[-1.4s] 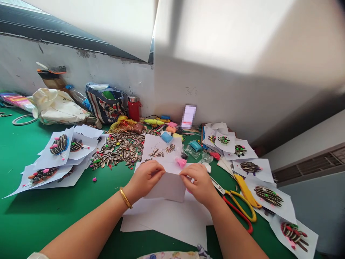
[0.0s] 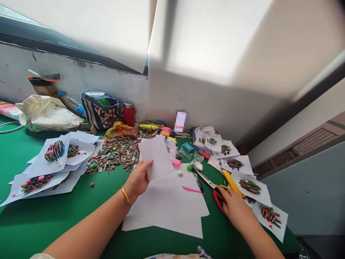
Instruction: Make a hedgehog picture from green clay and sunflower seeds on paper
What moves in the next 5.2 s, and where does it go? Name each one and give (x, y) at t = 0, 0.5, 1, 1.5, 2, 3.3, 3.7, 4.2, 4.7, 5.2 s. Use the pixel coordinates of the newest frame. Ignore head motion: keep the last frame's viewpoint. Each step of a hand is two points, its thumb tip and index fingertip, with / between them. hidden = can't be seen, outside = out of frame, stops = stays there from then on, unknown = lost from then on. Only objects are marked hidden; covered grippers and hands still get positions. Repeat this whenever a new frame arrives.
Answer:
small white paper piece: (157, 158) (152, 156) (148, 154) (146, 154) (146, 154) (150, 156) (152, 156) (151, 156) (161, 163) (162, 164)
red and yellow scissors: (215, 188) (225, 192) (180, 205) (179, 205) (180, 204) (182, 195) (184, 193) (183, 194) (184, 190) (184, 190)
left hand: (154, 160)/(155, 156) (150, 158)/(149, 156) (145, 155)/(145, 154) (143, 155)/(143, 154) (143, 156)/(144, 153) (152, 158)/(151, 152) (154, 158)/(152, 153) (153, 158)/(151, 151) (159, 163)/(158, 156) (160, 163)/(159, 157)
right hand: (225, 199)/(217, 187) (221, 201)/(219, 184) (190, 210)/(171, 205) (189, 208)/(170, 205) (189, 204)/(170, 203) (191, 191)/(172, 195) (193, 187)/(174, 195) (192, 189)/(175, 197) (192, 184)/(174, 192) (195, 184)/(175, 192)

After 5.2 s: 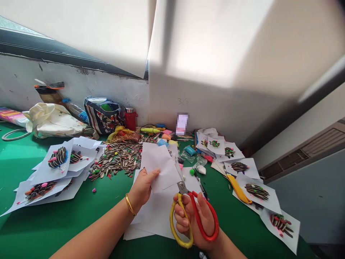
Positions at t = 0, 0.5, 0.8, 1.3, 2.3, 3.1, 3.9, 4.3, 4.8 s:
small white paper piece: (163, 169) (163, 170) (163, 170) (161, 169) (166, 174) (163, 172) (154, 162) (165, 173) (164, 171)
red and yellow scissors: (187, 198) (186, 198) (186, 196) (186, 199) (189, 196) (191, 196) (186, 208) (189, 197) (190, 197)
left hand: (161, 169)/(161, 161) (162, 170)/(162, 162) (162, 169)/(161, 161) (161, 169)/(161, 164) (166, 174)/(167, 170) (164, 172)/(164, 168) (155, 164)/(154, 159) (166, 174)/(166, 170) (164, 172)/(165, 168)
right hand: (199, 191)/(177, 199) (196, 191)/(175, 199) (195, 190)/(176, 198) (198, 193)/(176, 201) (200, 191)/(181, 198) (203, 191)/(181, 195) (198, 202)/(173, 209) (199, 190)/(179, 197) (200, 189)/(180, 197)

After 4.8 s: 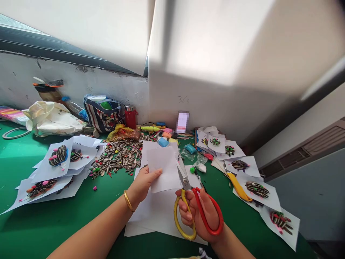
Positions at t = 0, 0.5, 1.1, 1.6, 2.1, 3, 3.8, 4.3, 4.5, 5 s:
small white paper piece: (163, 169) (166, 173) (170, 176) (166, 172) (167, 173) (168, 197) (169, 195) stops
red and yellow scissors: (190, 194) (189, 195) (191, 192) (217, 188) (225, 194) (231, 199) stops
black pen: (201, 183) (201, 183) (201, 183) (201, 183) (201, 183) (201, 183) (204, 172) (185, 172) (182, 172) (187, 168)
pink plastic clay tool: (195, 193) (195, 193) (195, 193) (195, 193) (195, 193) (192, 184) (203, 184) stops
left hand: (164, 170)/(164, 166) (166, 173)/(166, 168) (170, 177)/(171, 173) (166, 172)/(166, 167) (168, 175)/(169, 171) (162, 186)/(164, 188) (163, 181)/(166, 182) (163, 181)/(166, 181) (163, 181)/(166, 181) (165, 180)/(168, 179)
right hand: (200, 187)/(180, 195) (199, 189)/(185, 199) (200, 184)/(189, 194) (213, 189)/(214, 181) (222, 190)/(222, 185) (195, 195)/(189, 188) (208, 176)/(206, 176) (185, 176)/(186, 172) (183, 175)/(182, 173) (188, 170)/(187, 162)

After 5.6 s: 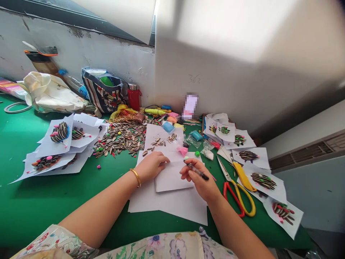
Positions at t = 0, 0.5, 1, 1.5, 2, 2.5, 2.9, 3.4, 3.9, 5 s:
small white paper piece: (174, 177) (174, 177) (174, 177) (174, 177) (174, 177) (174, 186) (175, 200) stops
black pen: (197, 171) (177, 182) (176, 188) (176, 188) (193, 206) (219, 252) outside outside outside outside
stack of large white sheets: (171, 186) (171, 186) (171, 186) (171, 186) (171, 186) (173, 191) (173, 199) stops
left hand: (164, 165)/(170, 163) (163, 166)/(166, 163) (160, 170)/(161, 163) (160, 170)/(161, 163) (160, 167)/(161, 164) (164, 171)/(164, 171) (162, 181)/(163, 181) (164, 174)/(165, 176) stops
right hand: (189, 170)/(184, 163) (172, 180)/(168, 178) (170, 184)/(166, 184) (169, 183)/(165, 182) (170, 181)/(165, 180) (179, 180)/(175, 179) (180, 191)/(177, 189) (182, 185)/(179, 184) (184, 184)/(180, 183) (182, 187)/(179, 186)

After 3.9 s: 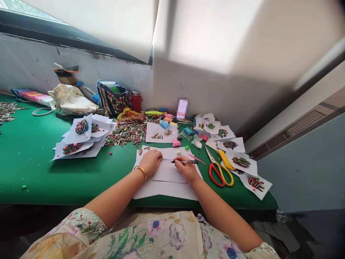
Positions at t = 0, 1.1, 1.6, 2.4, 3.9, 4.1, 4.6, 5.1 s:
black pen: (185, 162) (184, 163) (185, 162) (179, 167) (177, 167) (177, 167) stops
right hand: (176, 161)/(174, 161) (174, 163)/(172, 163) (175, 162)/(174, 163) (171, 168)/(170, 169) (168, 166)/(166, 167) (169, 166)/(166, 167) (168, 168)/(167, 170) (166, 169)/(166, 171)

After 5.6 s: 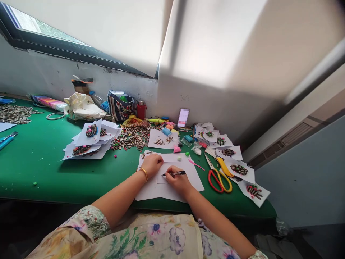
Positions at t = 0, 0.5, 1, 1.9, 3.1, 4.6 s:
right hand: (167, 174)/(166, 175) (168, 174)/(167, 176) (169, 172)/(169, 174) (170, 170)/(170, 172) (168, 174)/(167, 176) (173, 169)/(172, 172)

